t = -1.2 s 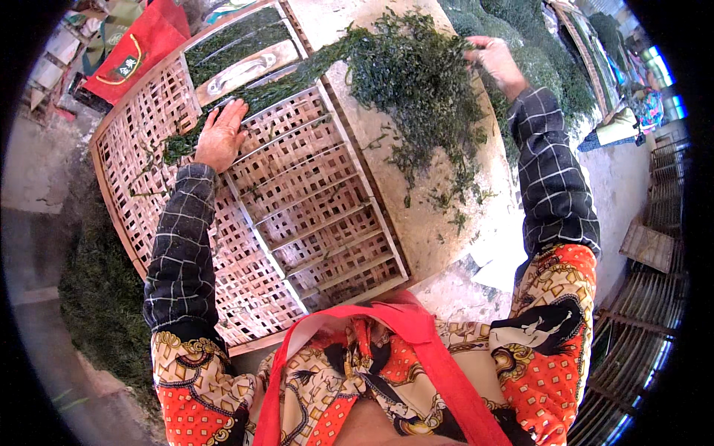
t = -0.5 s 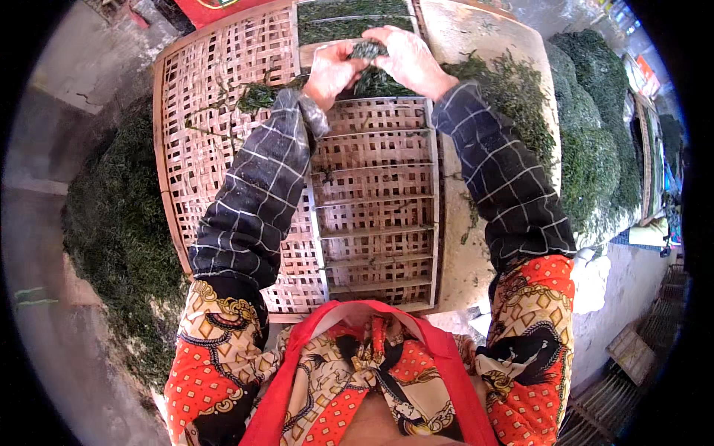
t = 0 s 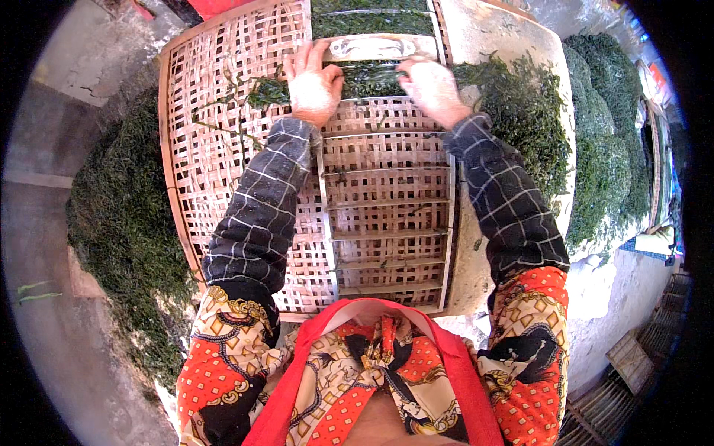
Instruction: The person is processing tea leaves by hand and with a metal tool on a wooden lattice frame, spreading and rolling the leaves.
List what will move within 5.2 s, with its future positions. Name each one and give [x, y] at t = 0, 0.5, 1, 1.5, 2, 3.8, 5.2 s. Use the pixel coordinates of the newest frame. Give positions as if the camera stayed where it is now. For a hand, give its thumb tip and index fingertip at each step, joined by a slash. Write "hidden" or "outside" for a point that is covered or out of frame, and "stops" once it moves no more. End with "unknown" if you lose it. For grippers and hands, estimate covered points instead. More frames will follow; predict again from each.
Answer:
wooden press block with metal handle: [374, 48] [374, 48] [374, 48] [374, 48] [374, 48] [402, 60] [396, 78]
long strip of green leaves: [370, 79] [386, 80] [380, 80] [379, 79] [361, 80] [371, 89] hidden
left hand: [344, 81]/[340, 74] [327, 92]/[328, 81] [301, 97]/[305, 75] [328, 92]/[339, 51] [322, 97]/[326, 67] [401, 95]/[404, 81] [341, 93]/[327, 66]
right hand: [404, 80]/[406, 72] [349, 100]/[348, 74] [327, 116]/[325, 89] [338, 116]/[335, 104] [386, 65]/[372, 70] [393, 83]/[395, 67] [289, 75]/[289, 64]

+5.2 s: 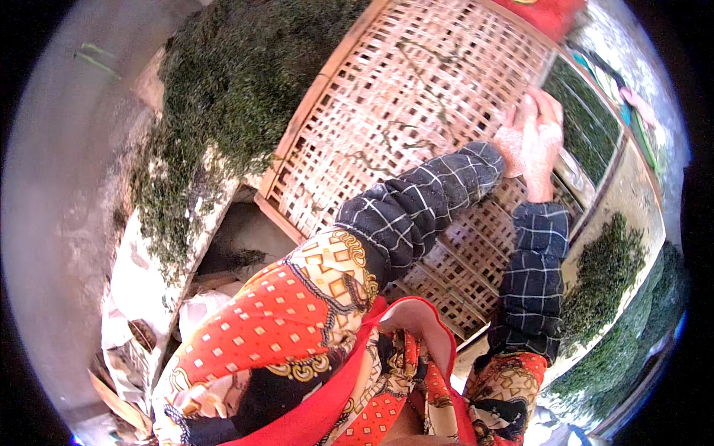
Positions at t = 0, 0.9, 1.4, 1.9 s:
large bunch of green leaves: hidden [327, 107] [294, 46] [244, 27]
left hand: [534, 144]/[541, 116] [315, 111]/[327, 96] [273, 26]/[283, 17] outside
right hand: [526, 99]/[528, 90] [445, 124]/[459, 108] [453, 119]/[467, 106] outside

